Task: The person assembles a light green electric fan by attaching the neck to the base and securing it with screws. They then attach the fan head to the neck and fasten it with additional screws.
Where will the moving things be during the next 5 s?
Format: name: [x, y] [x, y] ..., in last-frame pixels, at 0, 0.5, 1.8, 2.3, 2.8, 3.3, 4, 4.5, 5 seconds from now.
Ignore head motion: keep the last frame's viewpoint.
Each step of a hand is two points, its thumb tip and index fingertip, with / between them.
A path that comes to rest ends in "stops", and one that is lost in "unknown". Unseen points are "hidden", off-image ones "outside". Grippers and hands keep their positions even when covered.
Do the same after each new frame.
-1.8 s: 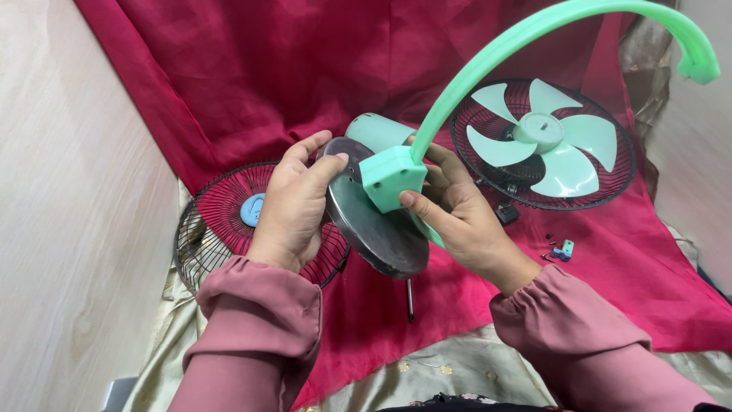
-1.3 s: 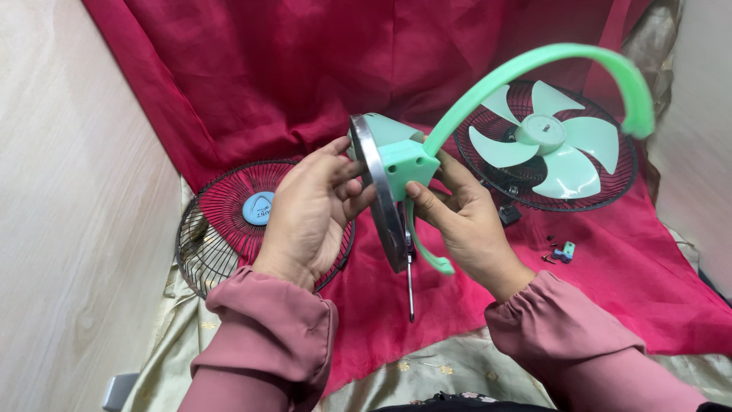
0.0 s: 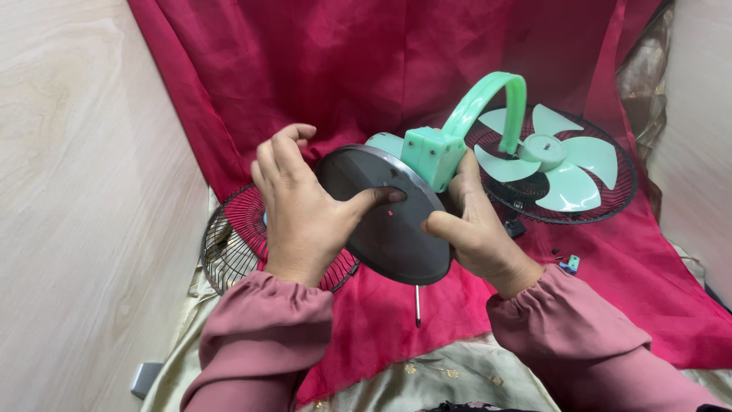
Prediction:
round gray metal base plate: [383, 215] [406, 258] [444, 301] [450, 245] [441, 215] [431, 211] stops
light green curved fan neck: [433, 157] [437, 160] [417, 183] [406, 172] [353, 139] [336, 124] [359, 118] [378, 119] [373, 124]
left hand: [389, 184]/[300, 123] [407, 220]/[391, 208] [411, 212]/[419, 152] [391, 200]/[391, 157] [377, 173]/[389, 150] [368, 158]/[387, 144] [356, 141]/[388, 134] [355, 112]/[407, 130] [341, 124]/[377, 152]
right hand: [431, 222]/[432, 133] [469, 220]/[414, 169] [458, 219]/[448, 230] [496, 172]/[493, 171] [481, 132]/[468, 119] [471, 126]/[461, 111] [484, 114]/[475, 100] [479, 125]/[473, 111] [478, 127]/[471, 117]

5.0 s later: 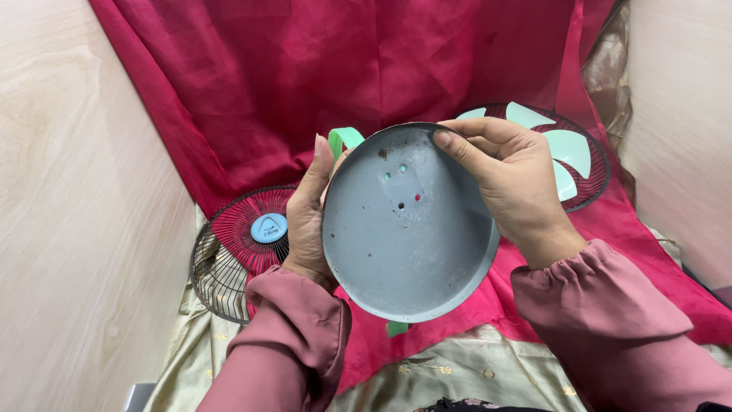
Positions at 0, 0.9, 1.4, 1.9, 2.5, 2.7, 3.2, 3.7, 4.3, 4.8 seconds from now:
round gray metal base plate: [411, 222] [393, 219] [387, 217] [447, 181] [387, 201] [383, 204] [384, 204] [388, 203] [384, 207] [382, 210]
light green curved fan neck: [344, 140] [336, 141] [400, 325] [364, 169] [399, 311] [400, 312] [425, 303] [437, 294] [429, 299] [322, 143]
left hand: [314, 142]/[350, 166] [307, 159]/[350, 162] [325, 170]/[350, 160] [330, 144]/[353, 135] [337, 151]/[361, 144] [333, 150]/[358, 143] [324, 146]/[352, 145] [307, 146]/[340, 150] [318, 139]/[355, 158] [324, 177]/[326, 188]
right hand: [445, 137]/[438, 128] [439, 141]/[435, 132] [441, 144]/[436, 137] [505, 128]/[499, 122] [441, 134]/[437, 126] [436, 136]/[432, 127] [436, 137]/[434, 128] [438, 135]/[433, 127] [431, 137]/[427, 129] [430, 141]/[426, 133]

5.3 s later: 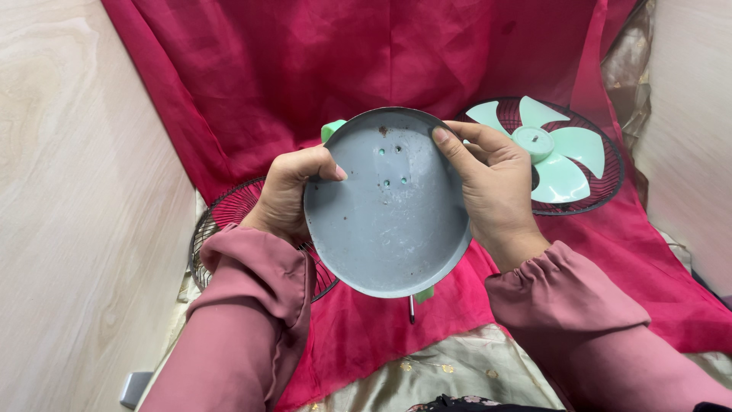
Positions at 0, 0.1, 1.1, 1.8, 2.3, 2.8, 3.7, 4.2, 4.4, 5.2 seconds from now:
left hand: [332, 167]/[335, 174] [333, 166]/[339, 172] [347, 154]/[338, 156] [336, 168]/[318, 163] [339, 163]/[317, 161] [348, 169]/[364, 155] [381, 163]/[387, 158] [386, 158]/[399, 162] [377, 160]/[386, 156] [375, 164]/[384, 159]
right hand: [441, 135]/[435, 125] [441, 135]/[435, 125] [436, 141]/[432, 128] [435, 141]/[430, 128] [436, 138]/[435, 126] [428, 143]/[427, 134] stops

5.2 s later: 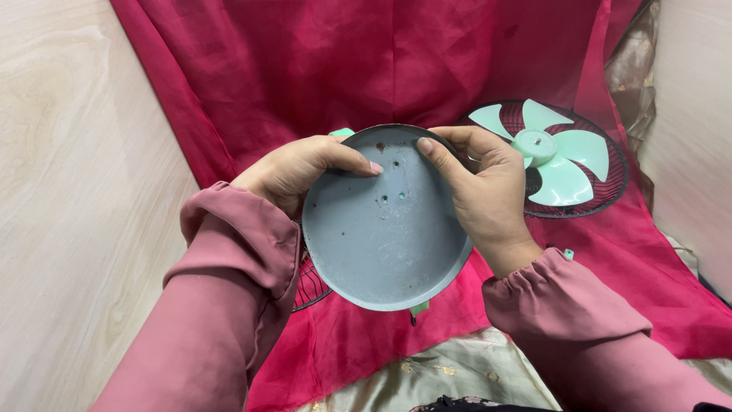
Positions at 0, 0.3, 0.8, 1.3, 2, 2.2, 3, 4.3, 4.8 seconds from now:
left hand: [376, 167]/[385, 163] [378, 170]/[388, 168] [375, 169]/[384, 164] [373, 170]/[383, 165] [374, 174]/[392, 167] [374, 177]/[393, 171] [375, 171]/[391, 165] [374, 168]/[384, 164] [374, 165]/[370, 161]
right hand: [424, 143]/[426, 136] [424, 145]/[424, 136] [425, 144]/[424, 134] [424, 148]/[423, 138] [538, 146]/[526, 159] [556, 234]/[561, 243] [543, 265]/[547, 258] [494, 244]/[494, 241] [485, 221]/[486, 214]

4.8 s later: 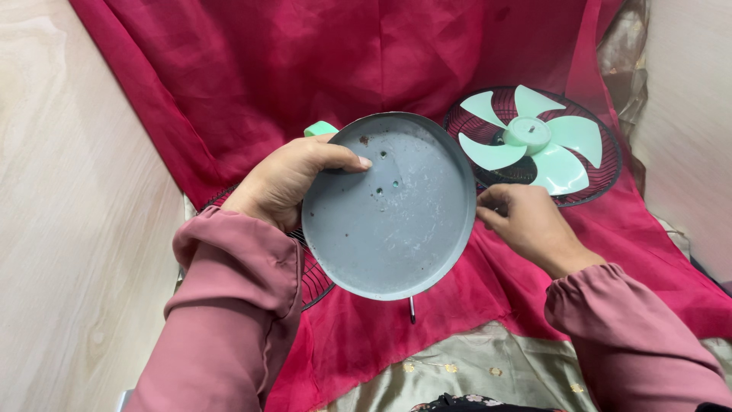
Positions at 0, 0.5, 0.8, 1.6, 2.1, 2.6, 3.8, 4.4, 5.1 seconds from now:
small silver screw: hidden [485, 120] [396, 181] [378, 193] [381, 193] [378, 193] [373, 194] stops
right hand: [479, 212]/[479, 204] [488, 123]/[490, 111] [410, 192]/[401, 182] [391, 198]/[395, 192] [398, 201]/[396, 184] [398, 211]/[385, 194] [605, 221]/[588, 221] [543, 262]/[543, 249] [506, 239]/[492, 220]

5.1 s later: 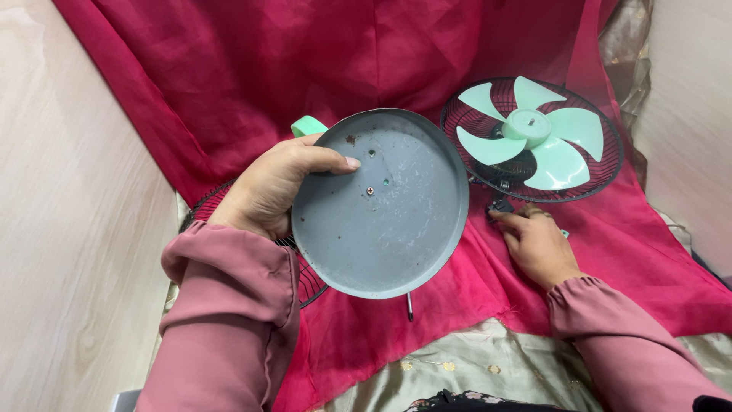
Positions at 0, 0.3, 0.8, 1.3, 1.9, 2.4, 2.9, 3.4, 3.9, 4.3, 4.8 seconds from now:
round gray metal base plate: [380, 204] [379, 201] [380, 201] [384, 204] [388, 201] [376, 160] [368, 147] [371, 158] [372, 163] [380, 181] [382, 190]
light green curved fan neck: [308, 126] [307, 125] [305, 125] [309, 125] [311, 125] [283, 105] [269, 97] [273, 101] [274, 109] [289, 116] [294, 122]
small silver screw: [369, 191] [370, 188] [371, 189] [374, 191] [379, 189] [365, 151] [356, 142] [359, 152] [360, 157] [375, 172] [379, 180]
small silver screw: hidden hidden hidden [447, 132] [416, 278] [417, 233] [412, 215] [406, 230] [396, 183] [386, 136] [375, 143]
left hand: [351, 161]/[364, 153] [349, 157]/[361, 152] [351, 158]/[362, 150] [355, 160]/[366, 152] [360, 160]/[364, 155] [342, 123]/[350, 113] [330, 114]/[340, 101] [336, 124]/[343, 111] [338, 129]/[344, 118] [354, 144]/[363, 133] [356, 153]/[366, 140]
right hand: [506, 232]/[493, 213] [499, 231]/[493, 225] [474, 220]/[471, 208] [457, 140]/[454, 128] [461, 157]/[460, 150] [446, 220]/[453, 179] [413, 226]/[419, 214] [409, 235]/[414, 225] [408, 242]/[409, 231] [392, 148]/[393, 130] [384, 153]/[381, 136]

